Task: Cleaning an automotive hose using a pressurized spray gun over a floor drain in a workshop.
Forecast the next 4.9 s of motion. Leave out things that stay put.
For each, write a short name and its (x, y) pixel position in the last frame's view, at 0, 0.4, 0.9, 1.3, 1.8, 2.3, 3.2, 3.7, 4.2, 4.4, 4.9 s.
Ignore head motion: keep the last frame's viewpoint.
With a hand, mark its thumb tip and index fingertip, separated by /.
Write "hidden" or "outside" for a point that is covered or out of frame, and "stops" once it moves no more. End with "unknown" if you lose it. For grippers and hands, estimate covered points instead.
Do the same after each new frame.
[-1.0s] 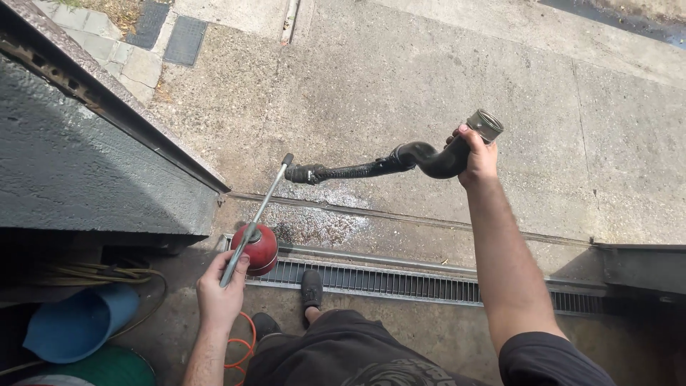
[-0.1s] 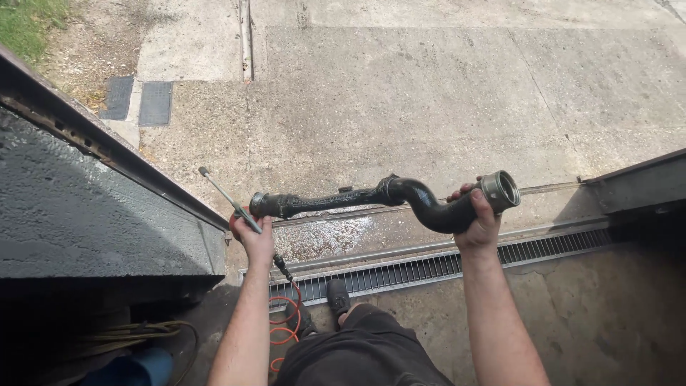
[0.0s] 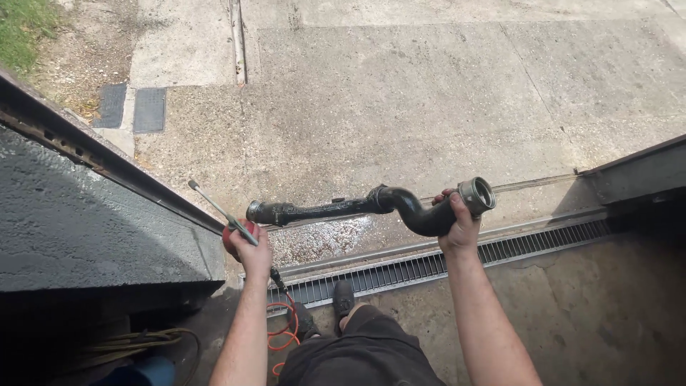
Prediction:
black curved automotive hose: (375, 203) (352, 227) (343, 238) (346, 242) (345, 239) (356, 215) stops
spray gun with red canister: (236, 226) (268, 225) (295, 243) (302, 250) (277, 271) (293, 262) (304, 269) (307, 274) (305, 275) stops
orange air hose: (285, 332) (250, 297) (273, 284) (278, 284) (279, 294) (300, 285) (297, 306) (299, 309) (297, 309) stops
left hand: (266, 232)/(245, 228) (283, 253)/(274, 238) (300, 266)/(299, 254) (301, 274)/(304, 263) (276, 297)/(275, 287) (281, 279)/(281, 273) (295, 283)/(294, 280) (301, 288)/(300, 283) (298, 290)/(298, 285) stops
right hand: (451, 195)/(457, 188) (354, 217)/(368, 207) (364, 208)/(376, 205) (353, 230)/(361, 237) (317, 244)/(316, 224) (338, 224)/(344, 206) (355, 231)/(353, 215) (358, 230)/(355, 214) (352, 229)/(351, 212) stops

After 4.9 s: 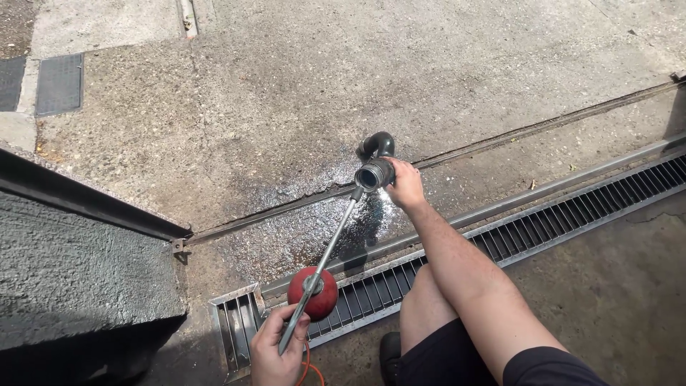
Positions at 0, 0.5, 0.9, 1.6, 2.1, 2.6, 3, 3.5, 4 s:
black curved automotive hose: (384, 162) (382, 163) (386, 160) (363, 176) (326, 199) (311, 198) stops
spray gun with red canister: (313, 285) (316, 285) (314, 286) (300, 296) (267, 316) (274, 306) (296, 314) (277, 309) (280, 310)
orange air hose: (309, 366) (310, 366) (307, 366) (299, 372) outside outside (299, 379) (292, 382) outside
left hand: (304, 321)/(302, 312) (307, 318)/(304, 311) (303, 320)/(300, 314) (292, 331)/(287, 324) (268, 343)/(263, 340) (277, 324)/(273, 325) (288, 341)/(285, 337) (276, 328)/(273, 333) (279, 319)/(277, 327)
right hand: (386, 189)/(382, 161) (384, 188)/(383, 162) (387, 186)/(387, 162) (352, 207)/(351, 175) (311, 240)/(307, 226) (334, 185)/(321, 199) (338, 176)/(316, 191) (342, 176)/(337, 186) (341, 177)/(329, 186)

